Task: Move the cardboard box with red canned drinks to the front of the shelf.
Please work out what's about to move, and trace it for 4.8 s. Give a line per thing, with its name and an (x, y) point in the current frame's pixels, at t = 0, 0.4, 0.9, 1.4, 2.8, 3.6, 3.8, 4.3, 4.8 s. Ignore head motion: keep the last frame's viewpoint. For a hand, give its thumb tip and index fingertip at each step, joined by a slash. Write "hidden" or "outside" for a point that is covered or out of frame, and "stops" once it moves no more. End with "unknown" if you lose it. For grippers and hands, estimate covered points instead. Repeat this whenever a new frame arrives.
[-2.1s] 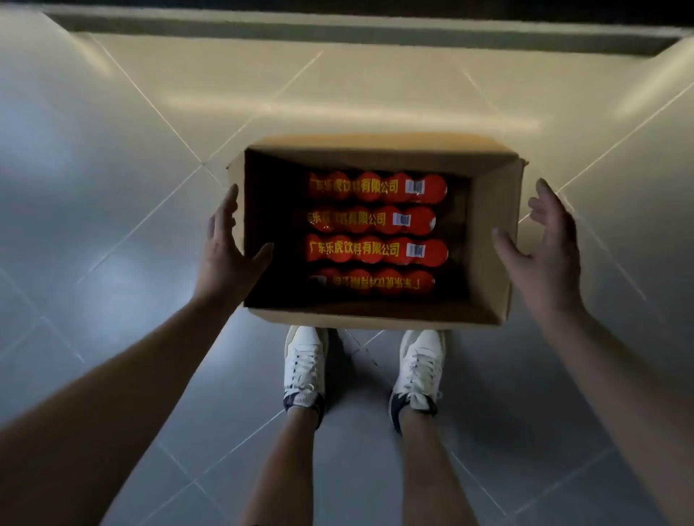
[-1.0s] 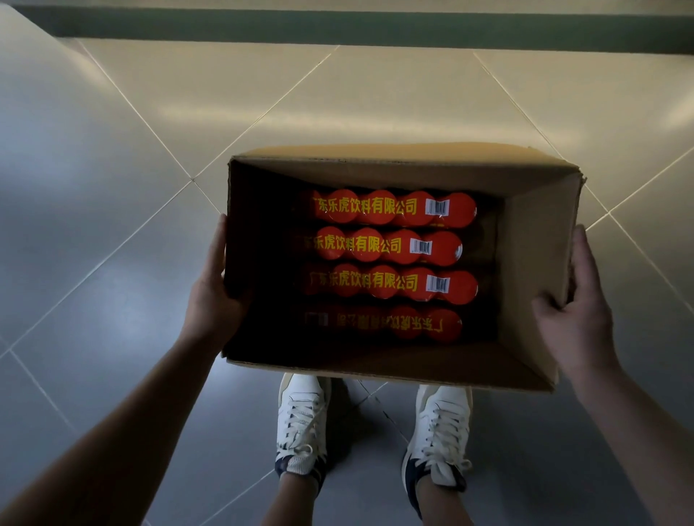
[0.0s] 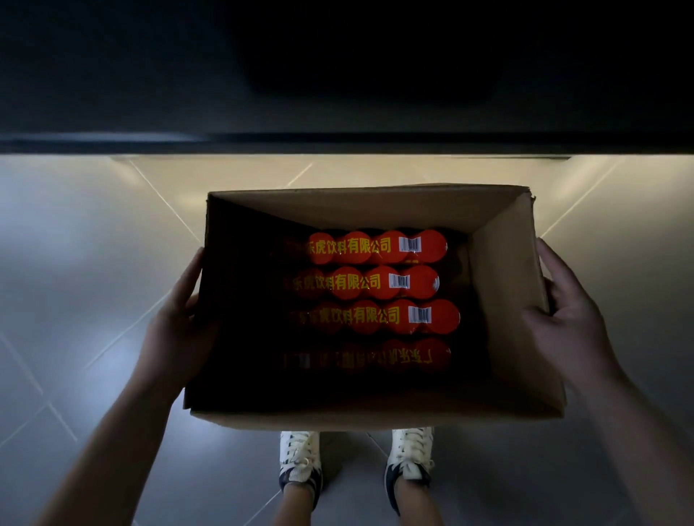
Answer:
open cardboard box: (374, 306) (478, 330) hidden hidden hidden outside outside outside outside
red shrink-wrapped can pack: (358, 246) (461, 131) hidden hidden hidden outside outside outside outside
red shrink-wrapped can pack: (349, 283) (422, 234) hidden hidden hidden outside outside outside outside
red shrink-wrapped can pack: (367, 317) (454, 333) hidden hidden hidden outside outside outside outside
left hand: (224, 316)/(202, 248) (62, 320)/outside unknown
right hand: (525, 314)/(540, 242) outside unknown

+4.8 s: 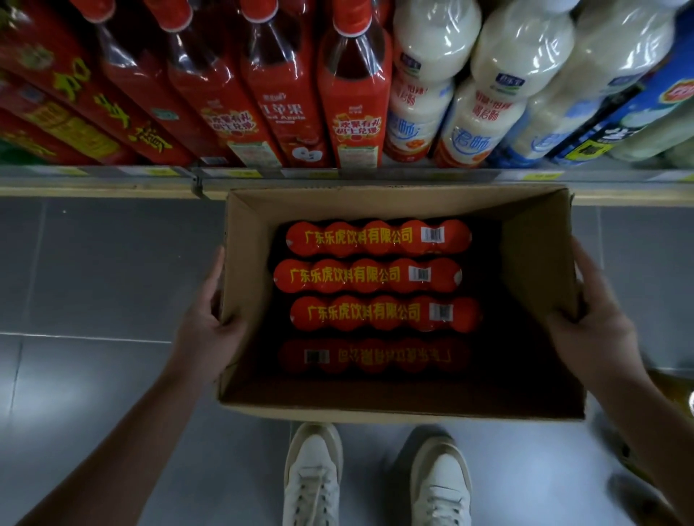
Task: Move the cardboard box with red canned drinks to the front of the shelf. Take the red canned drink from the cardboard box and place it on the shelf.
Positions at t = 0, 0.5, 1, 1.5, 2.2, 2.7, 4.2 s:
left hand: (245, 317)/(219, 248) (237, 313)/(217, 241) (243, 293)/(215, 202) (303, 249)/(282, 203) (313, 256)/(305, 223) (314, 249)/(304, 215) unknown
right hand: (550, 315)/(572, 238) (561, 311)/(576, 252) (601, 266)/(619, 183) (498, 237)/(497, 188) (437, 245)/(441, 217) (439, 243)/(449, 218) unknown

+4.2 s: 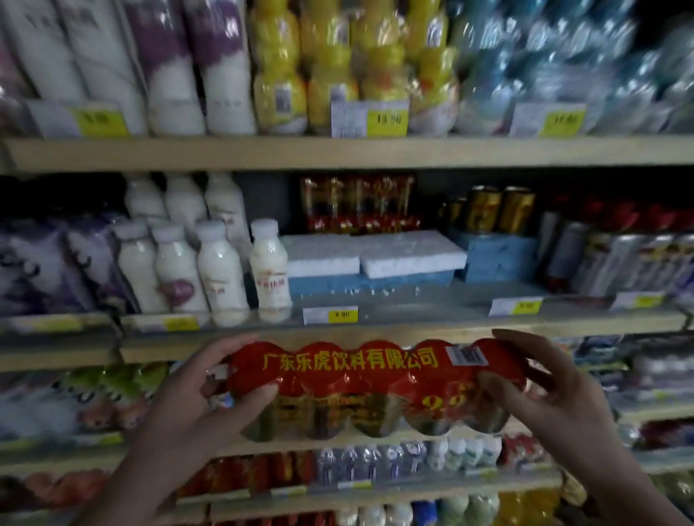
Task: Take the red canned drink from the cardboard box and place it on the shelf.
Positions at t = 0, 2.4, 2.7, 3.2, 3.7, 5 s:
red shrink-wrapped can pack: (377, 385) (363, 221) (362, 221) (361, 221) (360, 222) hidden
left hand: (273, 390)/(266, 337) (306, 206)/(293, 188) (311, 212)/(298, 194) (304, 214)/(292, 194) (310, 208)/(297, 187) outside
right hand: (492, 383)/(494, 336) (415, 199)/(426, 189) (413, 198)/(425, 194) (415, 212)/(429, 198) (421, 213)/(437, 199) outside/(389, 505)

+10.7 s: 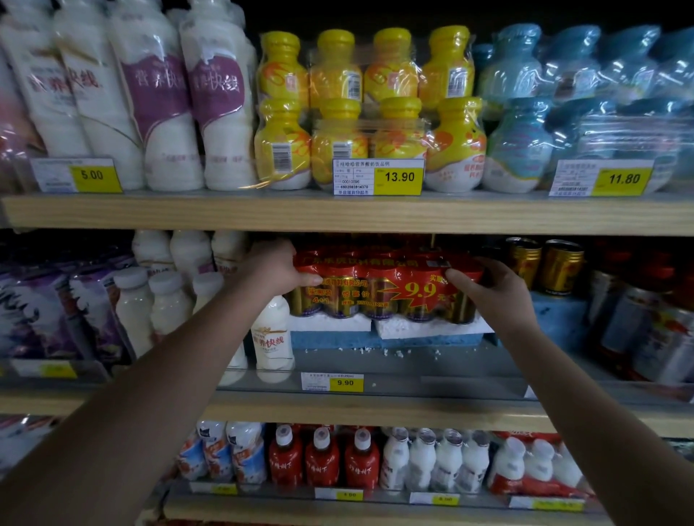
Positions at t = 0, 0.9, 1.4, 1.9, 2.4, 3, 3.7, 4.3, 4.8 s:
left hand: (322, 281)/(298, 259) (324, 281)/(300, 242) (279, 471)/(270, 422) outside outside outside outside outside outside
right hand: (449, 272)/(472, 255) (457, 294)/(495, 264) (396, 486)/(421, 432) outside outside outside outside outside outside

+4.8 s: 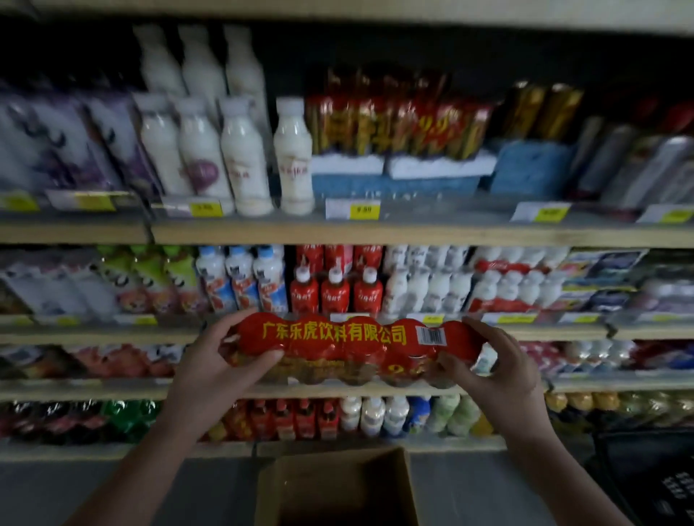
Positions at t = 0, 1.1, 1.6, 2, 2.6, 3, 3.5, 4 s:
red shrink-wrapped can pack: (358, 347) (400, 163) (431, 143) (433, 143) (416, 157) (412, 169) (410, 175) (408, 178)
left hand: (280, 355)/(257, 307) (293, 129)/(266, 97) (347, 108)/(317, 87) (360, 119)/(334, 94) (342, 134)/(322, 118) (340, 161)/(320, 148) (336, 176)/(317, 161) (340, 178)/(314, 159)
right hand: (443, 360)/(461, 322) (531, 143)/(548, 125) (531, 118)/(546, 114) (513, 127)/(530, 117) (480, 141)/(491, 136) (471, 153)/(483, 148) (465, 169)/(480, 161) (464, 174)/(485, 161)

